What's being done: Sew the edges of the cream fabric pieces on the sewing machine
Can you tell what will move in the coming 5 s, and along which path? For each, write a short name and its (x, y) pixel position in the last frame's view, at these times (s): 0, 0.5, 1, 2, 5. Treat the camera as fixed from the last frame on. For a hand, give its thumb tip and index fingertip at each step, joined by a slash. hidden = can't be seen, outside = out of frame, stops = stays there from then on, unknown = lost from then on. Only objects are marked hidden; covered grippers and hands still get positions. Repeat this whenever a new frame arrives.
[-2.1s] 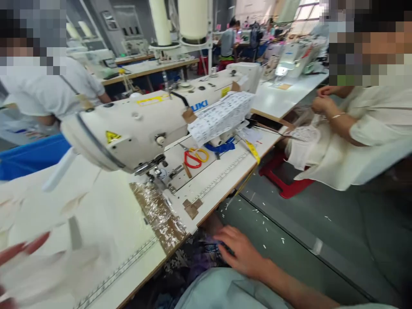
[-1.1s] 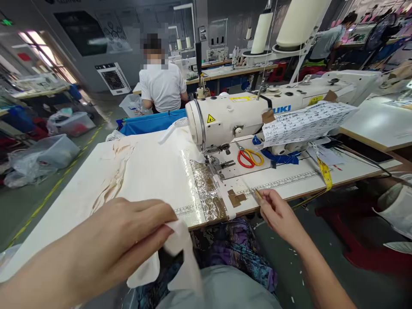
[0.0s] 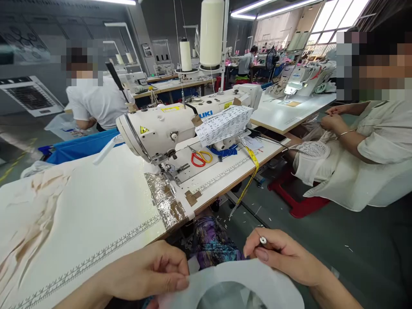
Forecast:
sheer cream fabric piece: (232, 279) (206, 249) (194, 234) (158, 259) (181, 202)
wooden-handled awl: (262, 239) (219, 160) (207, 158) (202, 245) hidden
left hand: (197, 285)/(181, 292) (191, 252)/(177, 270) (183, 234)/(169, 258) (154, 247)/(146, 267) (165, 188)/(166, 181)
right hand: (247, 249)/(239, 260) (220, 169)/(216, 163) (207, 161)/(203, 160) (184, 248)/(178, 260) unknown

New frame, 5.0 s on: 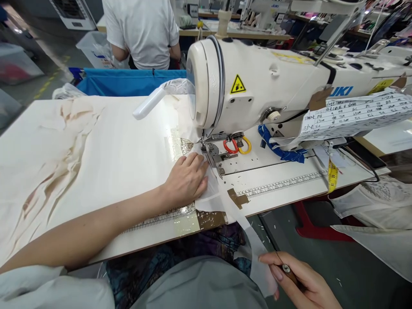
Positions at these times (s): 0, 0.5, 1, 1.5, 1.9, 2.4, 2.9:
sheer cream fabric piece: (222, 202) (222, 194) (219, 192) (216, 194) (214, 192) (213, 192) (213, 189)
wooden-handled awl: hidden (272, 252) (255, 233) (242, 224) (241, 231) (240, 222) (240, 220)
left hand: (207, 176)/(207, 166) (208, 177)/(207, 166) (208, 177)/(207, 166) (201, 170)/(205, 162) (202, 171)/(205, 161) (202, 169)/(206, 158) (205, 176)/(209, 165)

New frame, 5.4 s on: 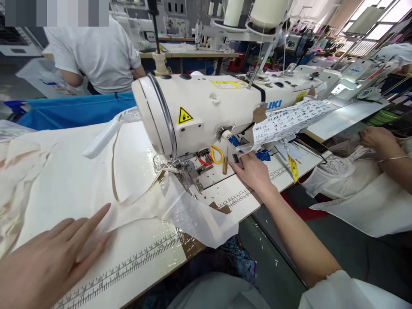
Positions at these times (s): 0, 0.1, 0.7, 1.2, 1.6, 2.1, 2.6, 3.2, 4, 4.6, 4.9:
sheer cream fabric piece: hidden (169, 210) (146, 242) (151, 213) (141, 219) (140, 215) (165, 253) (164, 224) (165, 224) (148, 219) (145, 231)
small flat metal tool: (236, 159) (235, 159) (239, 155) (233, 156) (164, 199) (133, 198) (164, 239) (160, 217) (169, 195) (152, 202) (144, 206)
right hand: (233, 162)/(238, 158) (234, 161)/(238, 159) (240, 160)/(242, 160) (238, 159)/(241, 159) (171, 199)/(172, 201) (144, 195)/(147, 199) (177, 228)/(181, 233) (175, 208)/(182, 208) (179, 192)/(180, 199) (179, 245)/(179, 254) (176, 249)/(176, 256)

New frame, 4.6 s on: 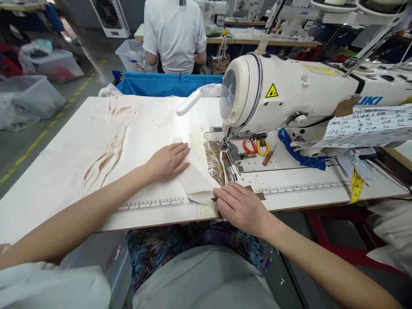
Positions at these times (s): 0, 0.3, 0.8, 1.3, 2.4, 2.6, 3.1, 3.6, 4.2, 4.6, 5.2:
sheer cream fabric piece: (196, 176) (195, 182) (192, 177) (192, 177) (191, 178) (191, 178) (194, 180) (191, 177) (190, 176) (190, 171) (189, 171)
small flat metal tool: (212, 161) (206, 162) (196, 164) (189, 160) (193, 161) (192, 164) (195, 167) (193, 162) (193, 162) (197, 165) (194, 158)
left hand: (189, 164)/(190, 150) (185, 179)/(180, 160) (183, 179)/(188, 164) (180, 180)/(184, 165) (180, 179)/(186, 166) (182, 180)/(188, 168) (182, 180)/(188, 169) (182, 176)/(188, 165) (183, 176)/(189, 165) (182, 171)/(187, 160) (181, 171)/(188, 161)
right hand: (221, 200)/(217, 208) (220, 201)/(218, 206) (199, 166)/(198, 167) (190, 162)/(188, 160) (196, 163)/(194, 162) (195, 165)/(192, 163) (199, 170)/(197, 172) (195, 164)/(194, 164) (195, 164)/(194, 165) (201, 167)/(200, 168) (196, 159)/(194, 157)

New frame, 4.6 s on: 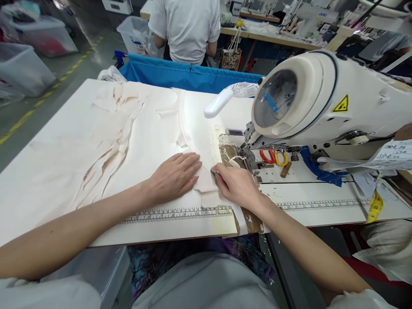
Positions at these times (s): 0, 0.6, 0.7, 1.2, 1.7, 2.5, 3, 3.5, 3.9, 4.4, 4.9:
sheer cream fabric piece: (206, 179) (205, 177) (206, 177) (205, 177) (208, 174) (208, 176) (206, 172) (205, 170) (208, 172) (209, 172) (211, 174)
small flat metal tool: (214, 172) (210, 163) (209, 163) (207, 163) (214, 171) (213, 169) (211, 164) (209, 163) (216, 168) (217, 166) (221, 169)
left hand: (199, 178)/(202, 165) (198, 178)/(204, 166) (199, 180)/(204, 167) (199, 183)/(204, 168) (202, 183)/(208, 170) (203, 184)/(208, 170) (203, 181)/(207, 168) (202, 183)/(208, 170) (202, 183)/(207, 170) (204, 186)/(212, 172) (205, 188)/(212, 172)
right hand: (219, 175)/(216, 175) (213, 165)/(209, 162) (213, 165)/(208, 162) (211, 165)/(208, 165) (219, 173)/(215, 174) (218, 171)/(215, 172) (213, 166)/(210, 166) (212, 165)/(208, 164) (222, 170)/(217, 172) (221, 167)/(214, 167) (227, 171)/(221, 174)

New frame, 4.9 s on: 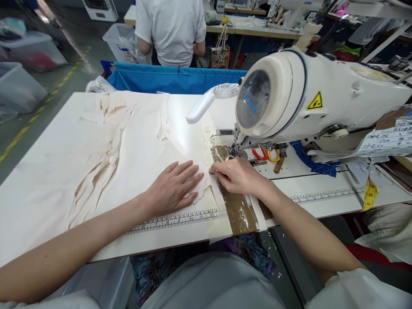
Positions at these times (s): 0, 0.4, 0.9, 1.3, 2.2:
sheer cream fabric piece: (203, 178) (203, 175) (198, 171) (214, 173) (212, 184)
small flat metal tool: (212, 172) (231, 175) (299, 157) hidden hidden
left hand: (196, 192)/(204, 175) (195, 190)/(204, 175) (191, 167)/(188, 167) (208, 152)/(205, 147) (216, 169)/(212, 155)
right hand: (218, 173)/(213, 176) (235, 181)/(227, 175) (308, 161)/(302, 159) (272, 183)/(258, 175) (218, 169)/(216, 174)

